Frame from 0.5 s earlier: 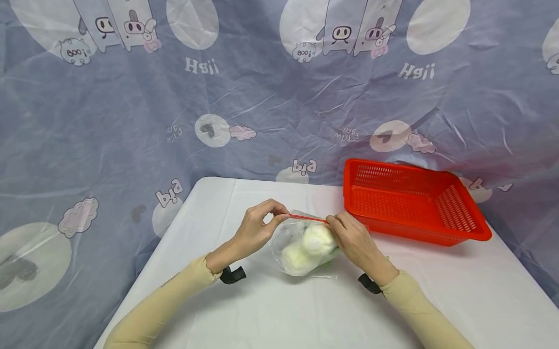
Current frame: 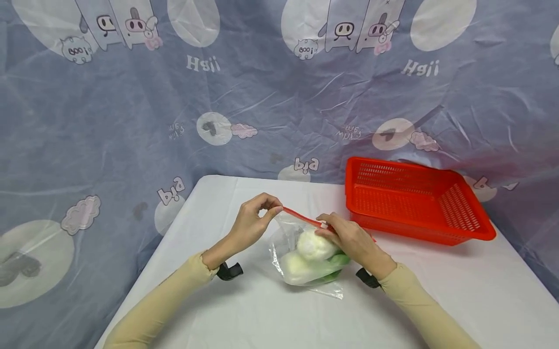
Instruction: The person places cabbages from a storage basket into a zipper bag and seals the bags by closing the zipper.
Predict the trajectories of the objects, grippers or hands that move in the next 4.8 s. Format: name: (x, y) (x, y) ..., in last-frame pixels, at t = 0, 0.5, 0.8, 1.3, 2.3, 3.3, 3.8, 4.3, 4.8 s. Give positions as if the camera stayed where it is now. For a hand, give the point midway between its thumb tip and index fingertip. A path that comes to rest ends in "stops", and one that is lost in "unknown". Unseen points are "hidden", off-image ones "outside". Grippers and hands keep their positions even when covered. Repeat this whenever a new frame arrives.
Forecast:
clear zipper bag with red seal and cabbages inside: (309, 255) (309, 255) (307, 256) (307, 252) (310, 252) (297, 249) (297, 251) stops
left hand: (289, 210) (288, 208) (286, 208) (286, 211) (285, 207) (269, 204) (266, 207) (262, 209) (261, 212)
right hand: (327, 229) (325, 231) (323, 239) (321, 233) (319, 220) (342, 231) (348, 234) (350, 235) (352, 235)

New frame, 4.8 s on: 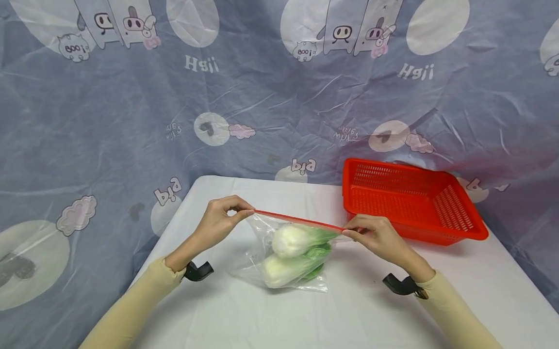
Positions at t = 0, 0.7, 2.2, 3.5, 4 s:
clear zipper bag with red seal and cabbages inside: (293, 253) (289, 254) (260, 207) (267, 228) hidden
left hand: (260, 212) (253, 216) (224, 183) (297, 270) unknown
right hand: (351, 235) (347, 240) (314, 181) (308, 204) unknown

